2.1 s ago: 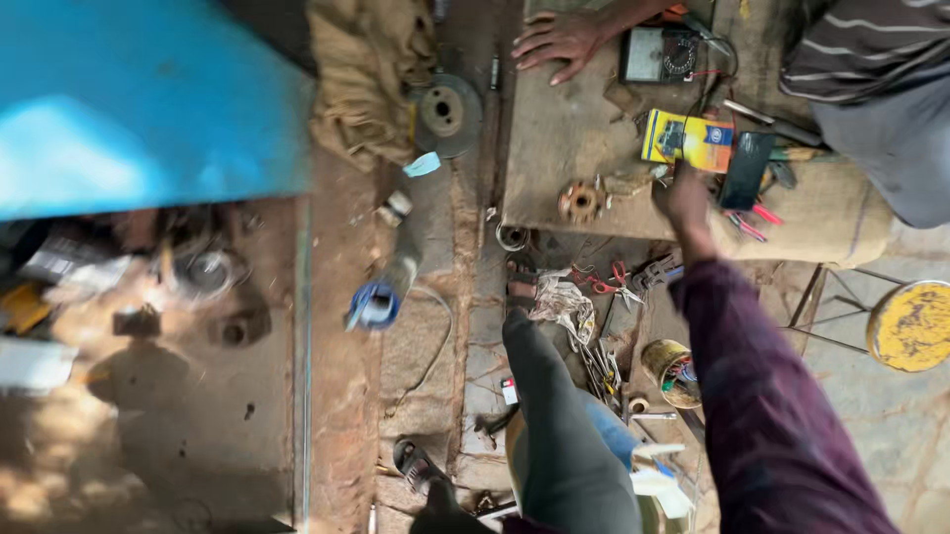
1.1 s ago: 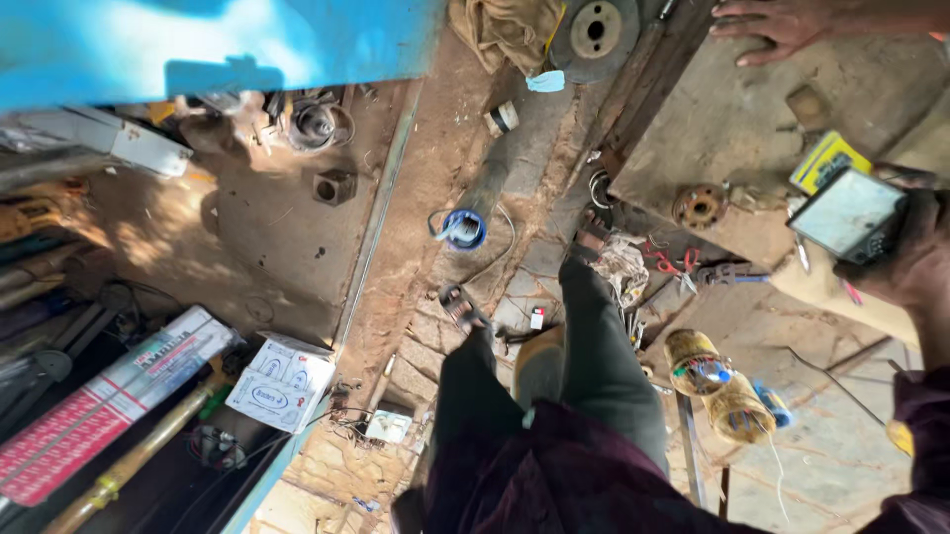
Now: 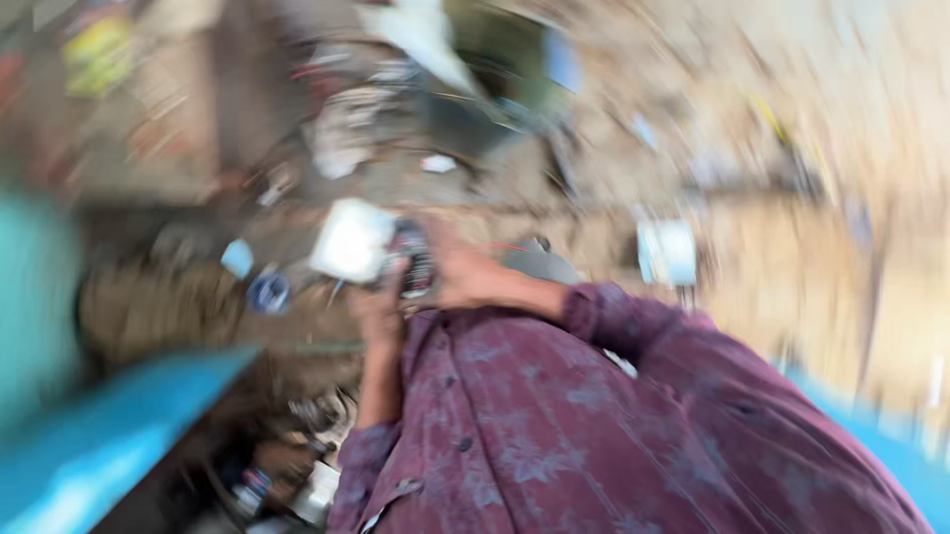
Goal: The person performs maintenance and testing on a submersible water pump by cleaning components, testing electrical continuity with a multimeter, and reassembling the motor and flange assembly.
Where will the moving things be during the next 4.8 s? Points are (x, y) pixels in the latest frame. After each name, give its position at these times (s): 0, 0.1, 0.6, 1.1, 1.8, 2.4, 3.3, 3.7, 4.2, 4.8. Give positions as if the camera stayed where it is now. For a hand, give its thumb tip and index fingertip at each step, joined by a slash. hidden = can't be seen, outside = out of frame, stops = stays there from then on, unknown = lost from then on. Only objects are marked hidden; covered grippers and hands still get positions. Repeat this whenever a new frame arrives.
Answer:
analog multimeter with test leads: (374, 246) (446, 288) (580, 288) (626, 182) outside (864, 495) (616, 455) (635, 442) stops
yellow pump cable: hidden hidden (630, 369) (630, 369) (630, 369) (630, 369) (630, 369) (630, 369) (630, 369) (524, 352)
left hand: (408, 273)/(392, 255) (434, 294)/(416, 272) (500, 298)/(506, 282) (565, 171)/(567, 173) (823, 328)/(831, 323) (797, 415)/(803, 414) (586, 405)/(592, 420) (606, 382)/(610, 382) (618, 374)/(619, 383) (610, 379)/(611, 381)
right hand: (415, 307)/(415, 214) (460, 340)/(467, 232) (555, 385)/(552, 370) (537, 381)/(532, 375) (594, 402)/(592, 404) (611, 382)/(601, 377) (582, 331)/(580, 325) (580, 335)/(576, 331) (516, 349)/(511, 352) (514, 327)/(510, 325)

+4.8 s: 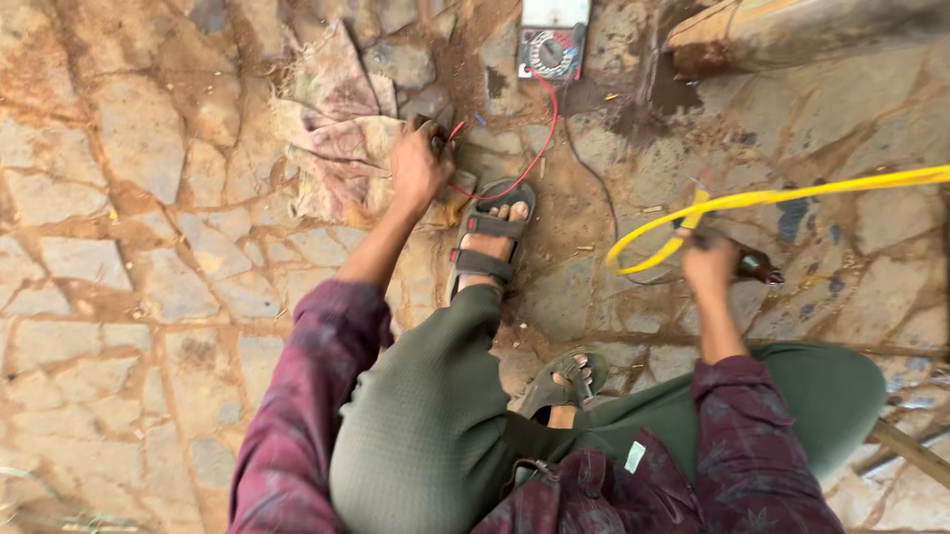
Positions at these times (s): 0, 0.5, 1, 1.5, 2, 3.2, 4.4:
yellow pump cable: (712, 205) (629, 330) (636, 329) (639, 327) (641, 322) (678, 307) (674, 307)
left hand: (448, 141)/(442, 134) (511, 176)/(516, 169) (520, 171)/(524, 163) (526, 167)/(531, 165) (532, 165)/(536, 163) (540, 156)/(545, 156) (540, 151)/(546, 150)
right hand: (682, 228)/(685, 227) (566, 216)/(563, 218) (567, 214)/(562, 215) (573, 169)/(572, 154) (552, 172)/(560, 155) (856, 42)/(861, 48) (893, 39)/(893, 52)

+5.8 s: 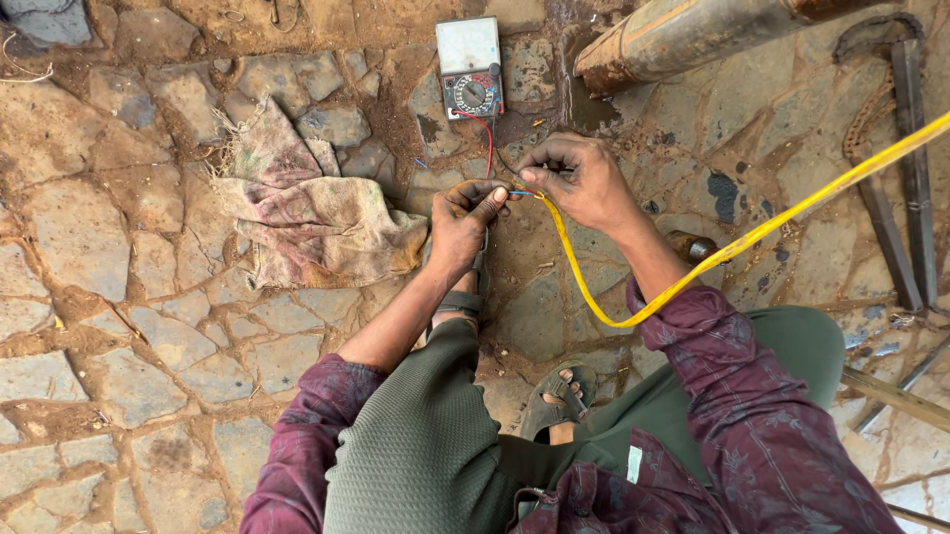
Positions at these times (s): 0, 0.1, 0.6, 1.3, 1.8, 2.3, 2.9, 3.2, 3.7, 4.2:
analog multimeter with test leads: (471, 68) (471, 68) (471, 68) (471, 68) (471, 68) (471, 68) (549, 94) (583, 106) outside hidden
yellow pump cable: (641, 316) (640, 316) (654, 304) (681, 267) (669, 281) outside stops
left hand: (504, 191)/(509, 189) (505, 192)/(510, 190) (500, 185)/(505, 183) (491, 180)/(494, 176) (492, 180)/(496, 177) (475, 132)/(448, 130) (484, 125)/(449, 127) (485, 133)/(480, 135) (453, 388)/(433, 329) (465, 460)/(463, 400)
right hand: (524, 176)/(527, 165) (523, 178)/(527, 167) (631, 114)/(638, 109) (757, 12)/(762, 21) (727, 67)/(735, 78) (580, 286)/(591, 262) (679, 226)/(647, 224) (587, 228)/(608, 196) (522, 254)/(522, 236) (551, 457)/(533, 420)

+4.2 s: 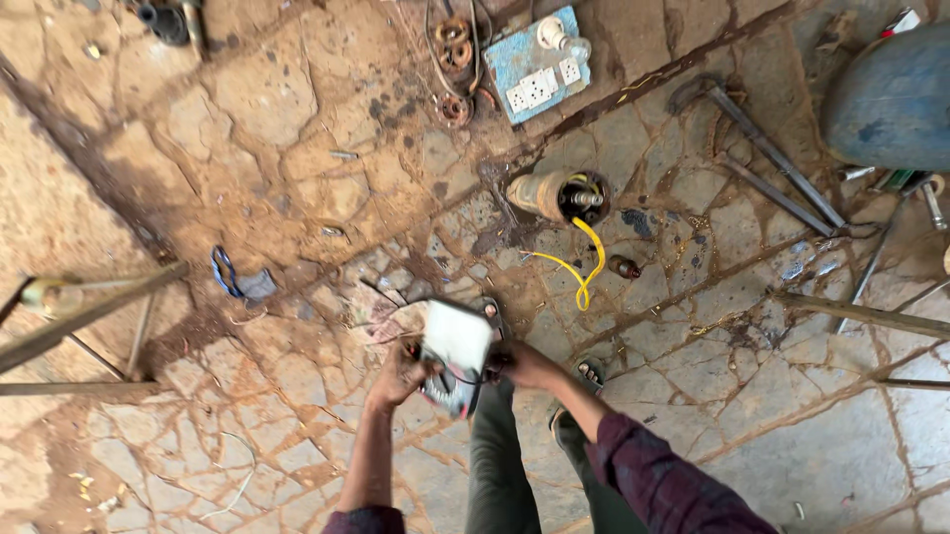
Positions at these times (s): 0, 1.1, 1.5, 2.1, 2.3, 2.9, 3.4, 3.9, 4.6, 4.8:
analog multimeter with test leads: (453, 356) outside stops
left hand: (437, 367)/(437, 351) (428, 373)/(422, 367) (445, 382)/(454, 384) (705, 504)/(702, 508) (872, 516)/(863, 517) outside outside (918, 24)/(894, 28) outside outside
right hand: (488, 364)/(479, 353) (507, 117)/(513, 122) (471, 324)/(452, 337) outside outside outside outside outside outside/(909, 166) (940, 201)/(875, 200)

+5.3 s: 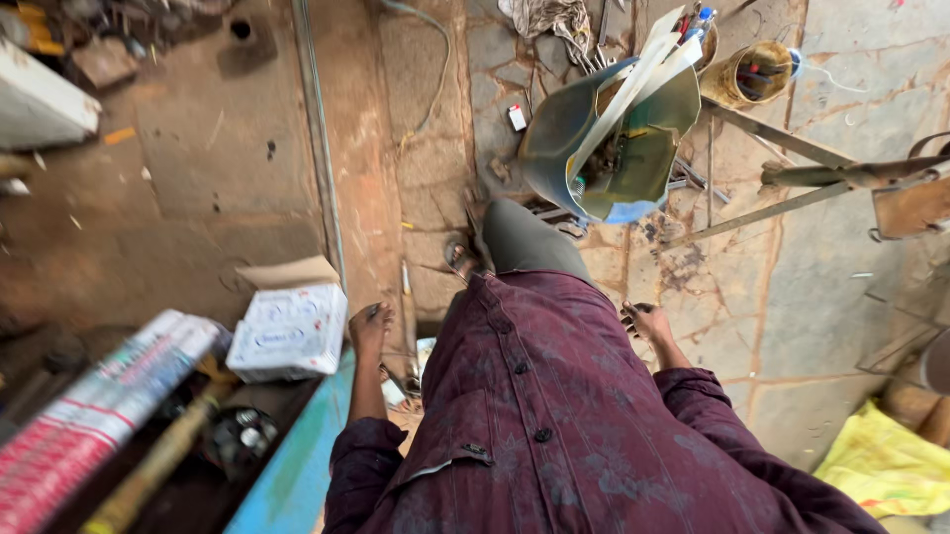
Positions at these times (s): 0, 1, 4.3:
left hand: (386, 298)/(391, 301) (450, 117)/(451, 124) (536, 64)/(533, 78)
right hand: (620, 294)/(618, 308) (538, 47)/(551, 31) outside

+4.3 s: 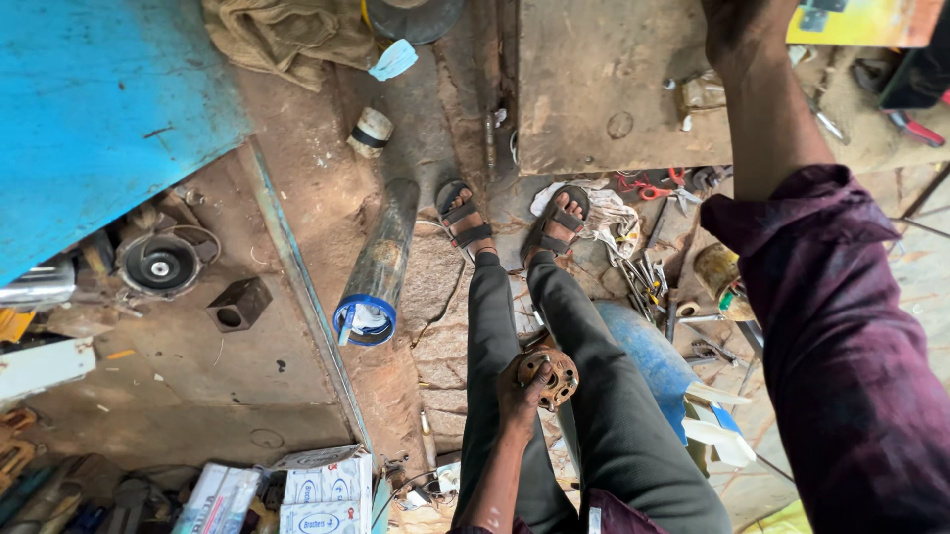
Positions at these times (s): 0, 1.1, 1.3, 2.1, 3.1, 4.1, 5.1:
rusty round flange with holes: (546, 378) outside outside hidden (635, 521) hidden hidden
left hand: (550, 364)/(547, 352) (523, 445)/(523, 416) (472, 499)/(477, 469) (406, 496)/(404, 471) (609, 410)/(582, 383) (808, 337)/(799, 309) outside
right hand: outside (643, 359)/(637, 365) (614, 502)/(598, 513) outside outside/(587, 526) (530, 419)/(517, 407) (569, 422)/(556, 403)

